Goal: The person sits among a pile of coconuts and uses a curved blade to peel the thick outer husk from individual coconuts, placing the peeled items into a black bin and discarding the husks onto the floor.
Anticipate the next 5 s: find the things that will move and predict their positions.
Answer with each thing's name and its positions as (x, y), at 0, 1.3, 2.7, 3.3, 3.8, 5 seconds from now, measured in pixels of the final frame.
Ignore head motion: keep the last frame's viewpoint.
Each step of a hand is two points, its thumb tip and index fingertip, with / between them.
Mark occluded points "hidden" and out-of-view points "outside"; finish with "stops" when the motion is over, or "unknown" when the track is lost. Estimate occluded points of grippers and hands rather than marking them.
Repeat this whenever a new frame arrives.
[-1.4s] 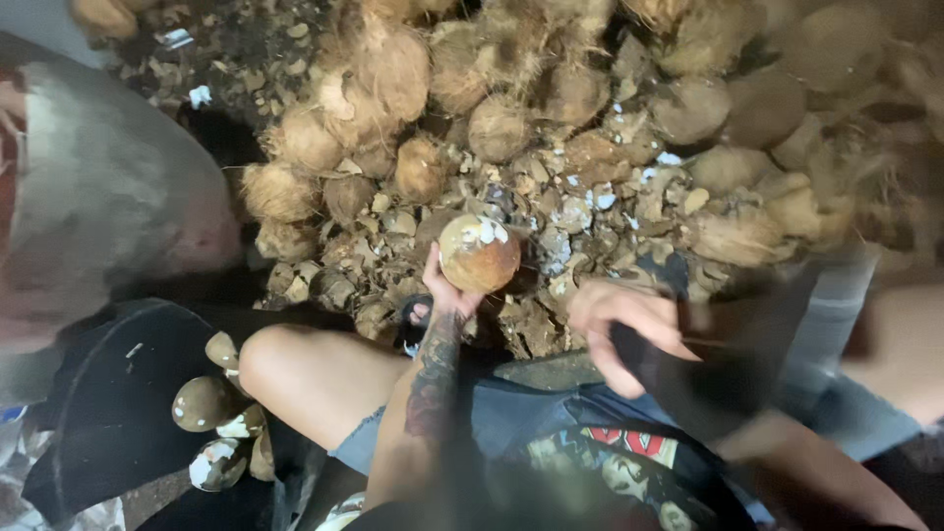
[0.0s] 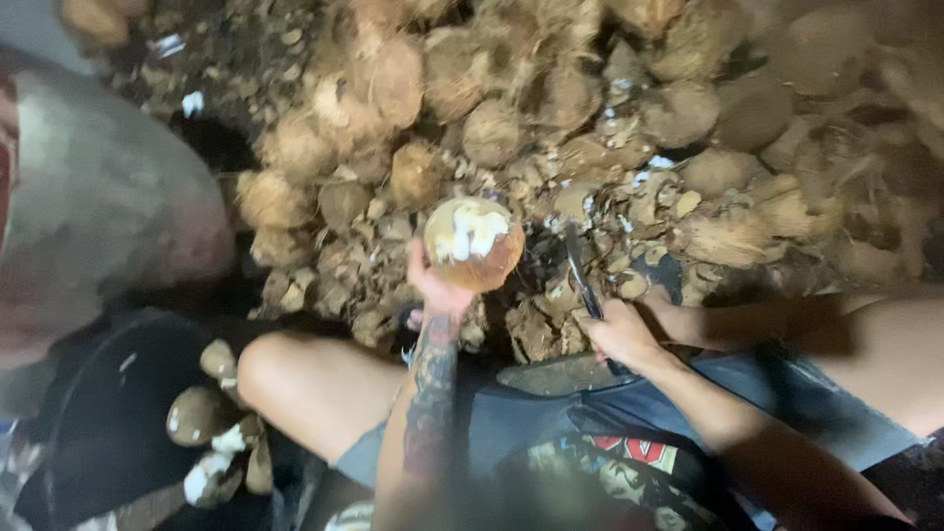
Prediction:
curved machete: (584, 288) (563, 272) (821, 368) (539, 317) (584, 324) (577, 324)
peeled coconut with white patches: (474, 243) (454, 241) (474, 254) (485, 245) (479, 251) (483, 262)
left hand: (414, 231)/(458, 216) (398, 234)/(434, 210) (437, 247)/(459, 237) (464, 227)/(468, 209) (439, 230)/(469, 231) (434, 237)/(469, 232)
right hand: (576, 331)/(587, 336) (570, 319)/(574, 332) (571, 319)/(582, 330) (536, 355)/(540, 359) (566, 330)/(569, 335) (573, 352)/(590, 370)

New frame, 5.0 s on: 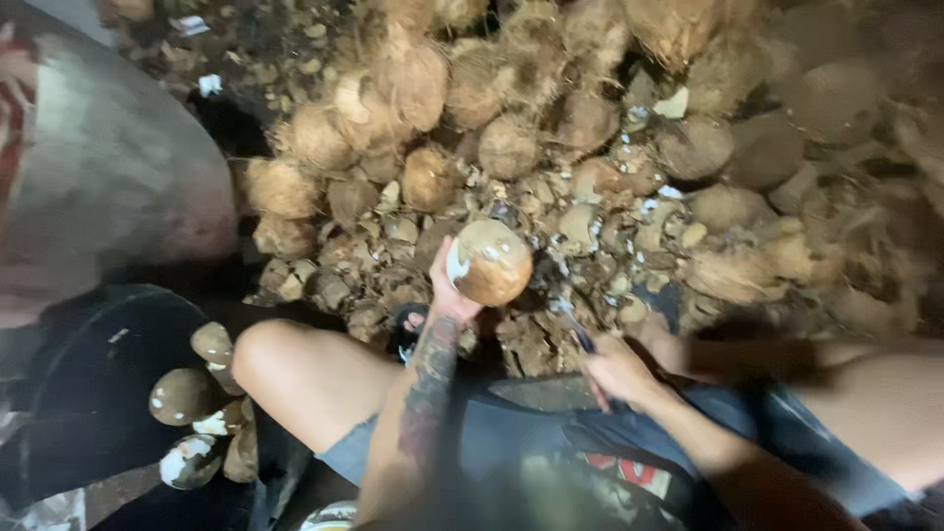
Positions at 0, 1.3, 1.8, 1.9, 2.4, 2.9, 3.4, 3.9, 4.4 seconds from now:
curved machete: (580, 333) (570, 276) (578, 314) (581, 300) (555, 309) (662, 329) (595, 225) (403, 417) (342, 526)
peeled coconut with white patches: (490, 263) (492, 251) (494, 265) (487, 271) (479, 262) (478, 259) (474, 257) (266, 471) outside
left hand: (443, 232)/(479, 231) (437, 229)/(478, 220) (454, 240)/(481, 236) (446, 237)/(482, 231) (442, 239)/(469, 235) (439, 240)/(468, 235) (434, 239)/(466, 234) outside/(215, 468) outside
right hand: (573, 361)/(589, 381) (570, 328)/(574, 333) (580, 352)/(580, 349) (585, 343)/(593, 362) (558, 345)/(573, 368) (567, 338)/(572, 343) (579, 299)/(585, 306) (485, 458)/(483, 461) outside

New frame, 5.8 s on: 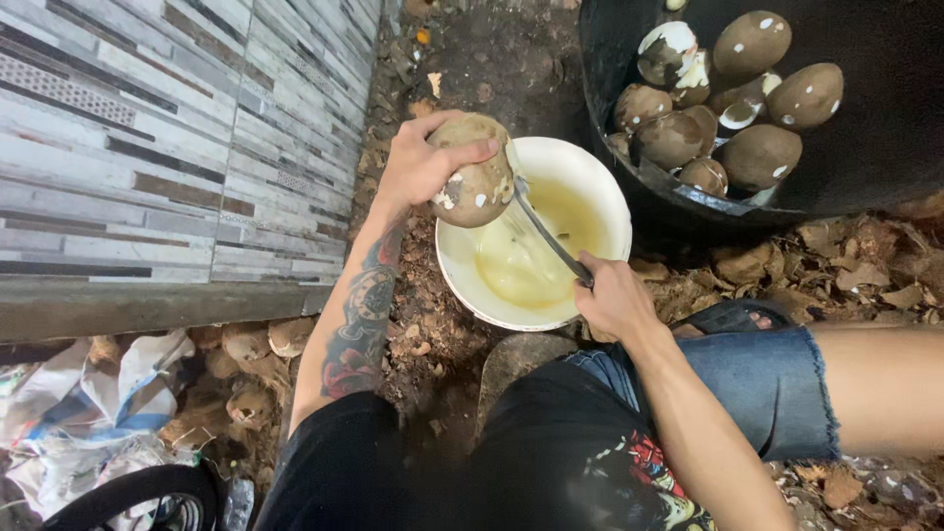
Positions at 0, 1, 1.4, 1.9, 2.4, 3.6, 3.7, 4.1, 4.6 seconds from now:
curved machete: (552, 242) (553, 231) (641, 233) (905, 310) outside outside outside outside outside
peeled coconut with white patches: (470, 171) (482, 153) (484, 145) (585, 132) outside (813, 147) (812, 148) (840, 147) hidden
left hand: (497, 148)/(472, 118) (515, 150)/(489, 93) (446, 98)/(488, 100) (536, 73)/(608, 84) outside (854, 127)/(799, 127) (847, 131)/(786, 125) (928, 105)/(919, 64) (898, 398)/(864, 367)
right hand: (579, 281)/(580, 274) (576, 273)/(574, 268) (593, 299)/(600, 306) (716, 328)/(726, 336) outside outside outside outside outside

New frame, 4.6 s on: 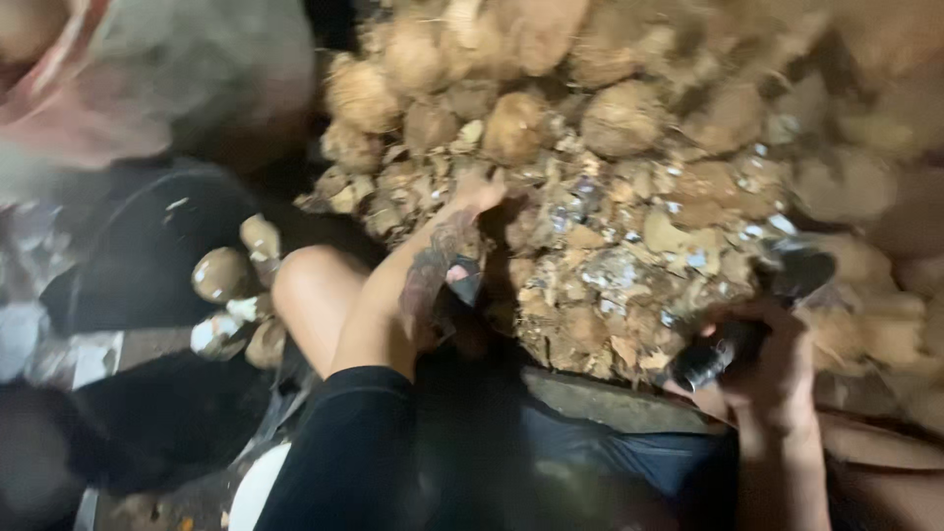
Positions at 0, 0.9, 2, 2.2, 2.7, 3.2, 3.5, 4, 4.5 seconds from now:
curved machete: (767, 302) (689, 351) (844, 509) (607, 319) (601, 294) (708, 254) (712, 224) (847, 222) outside
brown coconut with pink patch: hidden (602, 125) (560, 258) (546, 239) (544, 244) (569, 272) (582, 299) (611, 312) (556, 249)
tuft of coconut husk: hidden hidden hidden hidden hidden (638, 256) (634, 277) (714, 286) hidden
left hand: (504, 176)/(489, 184) (628, 141)/(581, 105) (523, 216)/(540, 220) (501, 211)/(521, 206) (509, 210)/(522, 214) (540, 211)/(551, 215) (597, 244)/(597, 243) (604, 307)/(617, 279) (533, 244)/(560, 237)
right hand: (727, 309)/(735, 317) (679, 331)/(682, 333) (661, 409)/(642, 406) (599, 388)/(606, 408) (597, 338)/(597, 348) (612, 301)/(653, 248) (605, 291)/(635, 277) (728, 318)/(747, 282) outside

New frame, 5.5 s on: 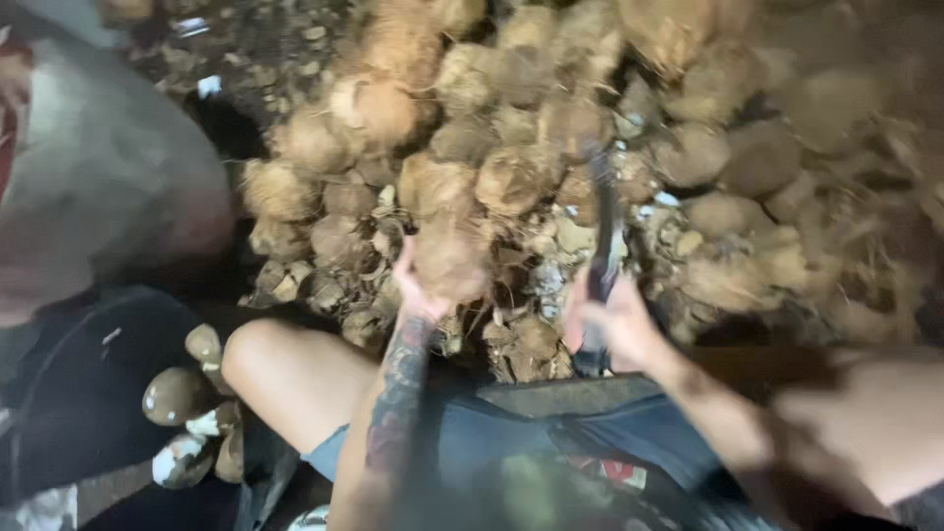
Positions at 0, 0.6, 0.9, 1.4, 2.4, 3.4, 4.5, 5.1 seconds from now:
curved machete: (603, 251) (534, 306) (509, 305) (514, 298) (520, 286) (590, 271) (551, 282) (527, 304)
left hand: (414, 229)/(440, 229) (433, 230)/(460, 231) (428, 234)/(457, 234) (418, 233)/(446, 231) (418, 226)/(455, 217) (425, 232)/(466, 239) (416, 217)/(445, 219) (419, 229)/(450, 228)
right hand: (564, 312)/(583, 313) (538, 378)/(542, 374) (537, 367)/(539, 367) (532, 364)/(540, 368) (512, 349)/(516, 348) (555, 359)/(566, 357) (554, 336)/(557, 345) (538, 361)/(550, 369)

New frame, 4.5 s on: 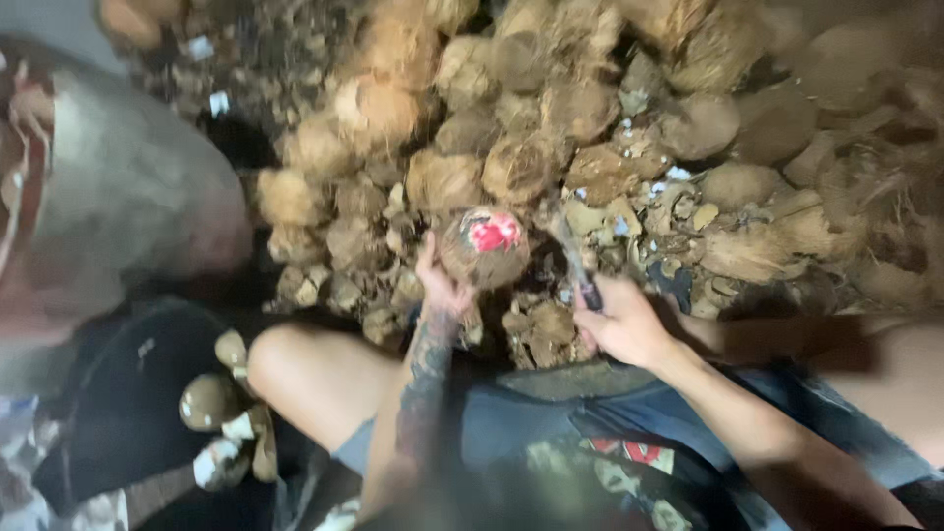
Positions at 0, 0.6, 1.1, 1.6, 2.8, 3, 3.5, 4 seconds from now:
curved machete: (575, 263) (553, 286) (595, 278) (581, 316) (584, 309) (607, 264) (564, 271) (563, 299)
brown coconut with pink patch: (487, 248) (485, 238) (485, 249) (477, 236) (487, 248) (492, 250) (462, 243) (476, 254)
left hand: (436, 209)/(465, 209) (440, 220)/(471, 217) (461, 228)/(480, 227) (438, 219)/(463, 217) (458, 226)/(477, 223) (460, 228)/(482, 224) (419, 217)/(470, 213) (439, 227)/(467, 224)
right hand: (582, 317)/(585, 325) (568, 343)/(580, 350) (588, 315)/(590, 314) (563, 337)/(573, 348) (572, 318)/(572, 295) (596, 313)/(600, 321) (570, 327)/(574, 341) (563, 338)/(567, 338)

